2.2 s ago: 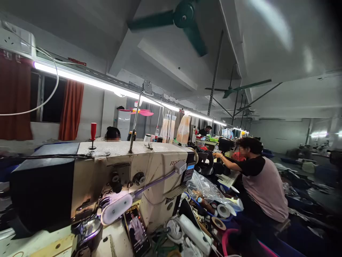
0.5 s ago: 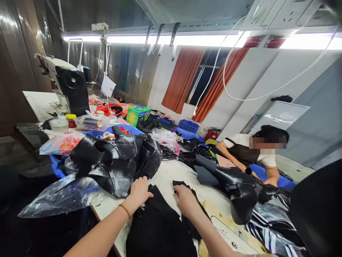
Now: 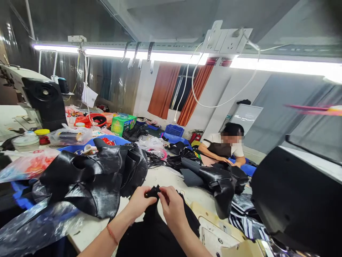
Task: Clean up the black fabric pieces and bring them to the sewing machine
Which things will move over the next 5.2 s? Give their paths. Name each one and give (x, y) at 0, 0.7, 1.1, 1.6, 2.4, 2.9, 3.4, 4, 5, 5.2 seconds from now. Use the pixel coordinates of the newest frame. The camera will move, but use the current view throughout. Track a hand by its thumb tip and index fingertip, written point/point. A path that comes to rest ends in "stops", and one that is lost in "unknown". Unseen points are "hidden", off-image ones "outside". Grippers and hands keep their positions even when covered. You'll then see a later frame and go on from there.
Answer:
wide stack of black fabric pieces: (150, 232) (159, 221) (159, 227) (158, 226) (155, 244) (151, 248) (139, 253) (135, 247) stops
narrow stack of black fabric pieces: (188, 218) (188, 218) (188, 218) (188, 218) (188, 218) (181, 211) (175, 211) stops
left hand: (155, 198)/(156, 198) (165, 202)/(168, 207) (170, 205)/(170, 213) (169, 206)/(172, 211) (170, 213)/(173, 222) (151, 186)/(154, 181) (127, 245)/(125, 226) (126, 249)/(124, 223) (129, 236)/(129, 218) (129, 236)/(129, 217)
right hand: (161, 193)/(157, 191) (175, 199)/(175, 206) (173, 204)/(166, 204) (173, 203)/(170, 203) (175, 211)/(173, 215) (185, 207)/(183, 210) (136, 229)/(130, 227) (133, 226)/(129, 232) (137, 231)/(132, 238) (139, 226)/(133, 233)

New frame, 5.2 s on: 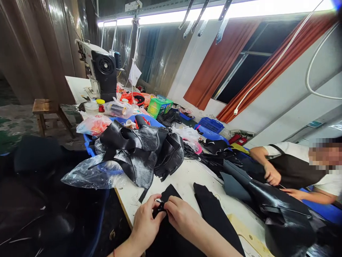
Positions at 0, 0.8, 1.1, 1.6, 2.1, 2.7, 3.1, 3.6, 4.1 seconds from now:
left hand: (161, 213)/(162, 197) (160, 210)/(160, 194) (157, 213)/(158, 191) (159, 234)/(153, 205) (155, 218)/(157, 221) (162, 218)/(158, 212) (158, 216)/(159, 213) (159, 215)/(160, 212) (159, 217)/(162, 216)
right hand: (172, 211)/(166, 213) (179, 190)/(173, 190) (171, 205)/(165, 207) (171, 209)/(166, 211) (162, 218)/(158, 223) (171, 206)/(165, 211) (169, 211)/(166, 215) (171, 202)/(168, 206) (180, 192)/(178, 197)

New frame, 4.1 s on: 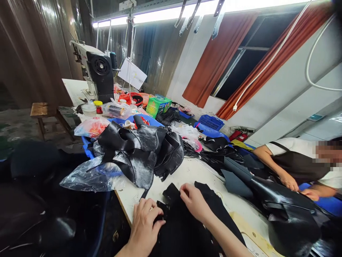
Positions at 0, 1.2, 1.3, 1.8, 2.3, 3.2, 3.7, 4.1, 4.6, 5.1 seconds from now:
wide stack of black fabric pieces: (176, 227) (173, 228) (172, 227) (171, 230) (170, 229) (171, 233) (171, 233) (173, 230) (173, 224) (173, 223)
left hand: (160, 219)/(163, 217) (156, 234)/(154, 227) (159, 233)/(154, 219) (159, 214)/(162, 212) (161, 212)/(165, 215) (163, 225)/(164, 223) (165, 218)/(165, 225) (163, 230)/(165, 214) (160, 242)/(164, 226) (161, 232)/(167, 230)
right hand: (180, 191)/(179, 196) (184, 226)/(189, 230) (177, 231)/(178, 220) (170, 211)/(163, 212) (168, 214)/(168, 222) (172, 221)/(166, 225) (167, 223)/(169, 231) (174, 193)/(175, 194) (183, 219)/(172, 210) (180, 224)/(178, 227)

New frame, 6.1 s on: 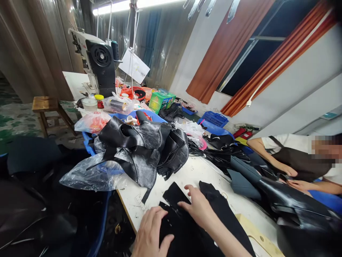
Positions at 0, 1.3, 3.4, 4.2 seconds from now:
wide stack of black fabric pieces: (181, 227) (231, 232) (200, 228) (188, 214)
right hand: (181, 199)/(182, 192) (231, 214)/(221, 201) (218, 225)/(233, 193) (213, 246)/(212, 228)

